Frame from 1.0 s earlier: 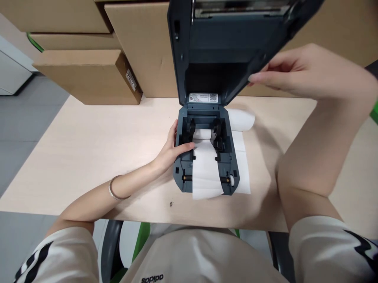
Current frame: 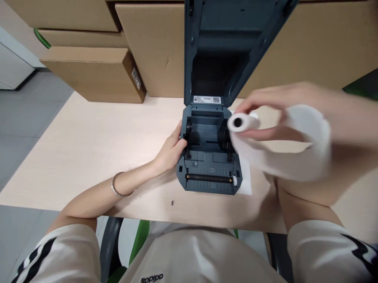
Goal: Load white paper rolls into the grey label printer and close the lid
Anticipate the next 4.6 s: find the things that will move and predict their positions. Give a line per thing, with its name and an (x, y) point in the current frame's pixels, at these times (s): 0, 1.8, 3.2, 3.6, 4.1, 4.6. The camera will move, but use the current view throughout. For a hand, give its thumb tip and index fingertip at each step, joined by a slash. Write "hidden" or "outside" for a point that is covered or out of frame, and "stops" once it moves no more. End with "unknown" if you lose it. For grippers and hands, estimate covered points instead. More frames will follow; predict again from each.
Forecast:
grey label printer lid: (226, 43) (226, 43) (226, 43) (226, 43) (225, 133) (213, 145)
large white label roll: hidden (285, 136) (209, 132) stops
left hand: (186, 142)/(192, 118) (186, 141)/(193, 117) (192, 137)/(194, 116) (179, 126)/(193, 118) unknown

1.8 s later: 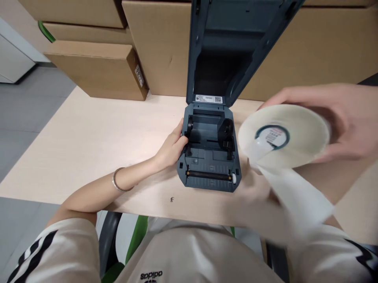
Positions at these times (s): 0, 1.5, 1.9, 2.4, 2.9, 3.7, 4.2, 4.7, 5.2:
grey label printer lid: (230, 43) (230, 43) (230, 43) (227, 130) (214, 143) (213, 143) (213, 143) (229, 114) (239, 31)
large white label roll: (285, 135) (209, 131) stops
left hand: (187, 139)/(194, 116) (193, 134)/(195, 114) (180, 123)/(195, 116) unknown
right hand: (279, 157)/(252, 118) (216, 202)/(209, 188) (292, 34)/(281, 18) (262, 85)/(248, 111) (234, 139)/(251, 145) (237, 141)/(245, 139) (246, 164)/(242, 124) (230, 155)/(242, 106) (237, 97)/(257, 44)

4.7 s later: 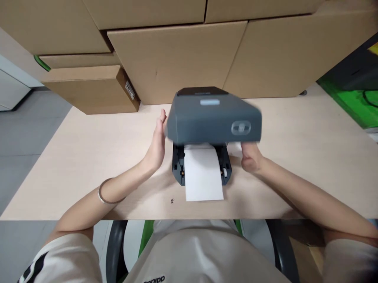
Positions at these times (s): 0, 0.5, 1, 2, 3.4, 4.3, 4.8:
grey label printer lid: (213, 116) (205, 48) (199, 59) stops
small white paper roll: (244, 126) (244, 126) (244, 126) hidden hidden (200, 142) (196, 137)
large white label roll: (198, 132) (198, 132) (198, 132) (245, 98) (224, 123) stops
left hand: (156, 114)/(171, 101) (183, 138)/(171, 115) (171, 143)/(181, 129) (175, 144)/(178, 142) stops
right hand: (221, 153)/(224, 106) (218, 99)/(227, 53) (200, 128)/(197, 110) (240, 125)/(248, 89) unknown

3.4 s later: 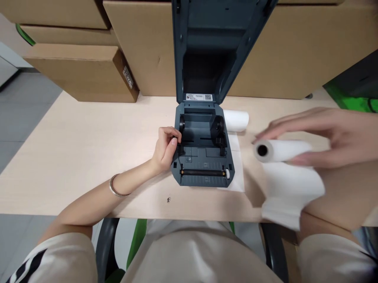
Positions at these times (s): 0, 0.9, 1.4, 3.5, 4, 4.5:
grey label printer lid: (214, 43) (214, 43) (214, 43) (210, 137) (205, 141) (233, 92)
small white paper roll: hidden (203, 140) (198, 134) hidden hidden (199, 132)

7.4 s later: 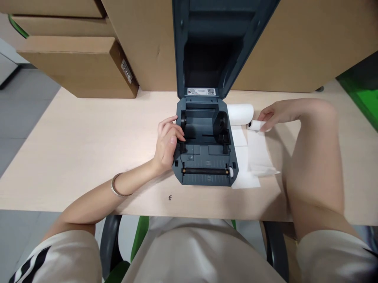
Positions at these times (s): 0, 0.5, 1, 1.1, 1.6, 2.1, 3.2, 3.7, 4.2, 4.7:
large white label roll: (240, 114) (240, 114) (238, 116) (245, 115) (208, 119) (199, 120) (202, 124) stops
left hand: (173, 136)/(183, 142) (176, 138)/(183, 143) (175, 137)/(183, 142) (175, 137)/(183, 143) (177, 138)/(183, 144) (178, 138)/(185, 143) (176, 140)/(186, 137) (173, 155)/(189, 150) (181, 163)/(198, 157) (187, 169)/(201, 161)

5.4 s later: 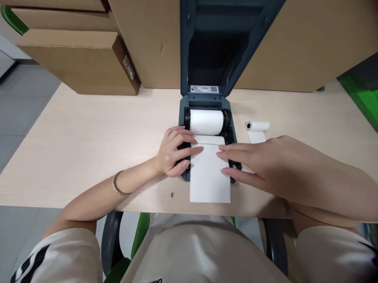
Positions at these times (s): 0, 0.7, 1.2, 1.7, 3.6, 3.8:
grey label printer lid: (220, 38) (220, 38) (226, 26) (219, 130) (215, 133) (223, 124)
left hand: (188, 162)/(203, 151) (173, 150)/(177, 122) (165, 123)/(173, 105) unknown
right hand: (227, 162)/(222, 156) (253, 75)/(268, 30) (277, 47)/(237, 46) (229, 129)/(218, 90) unknown

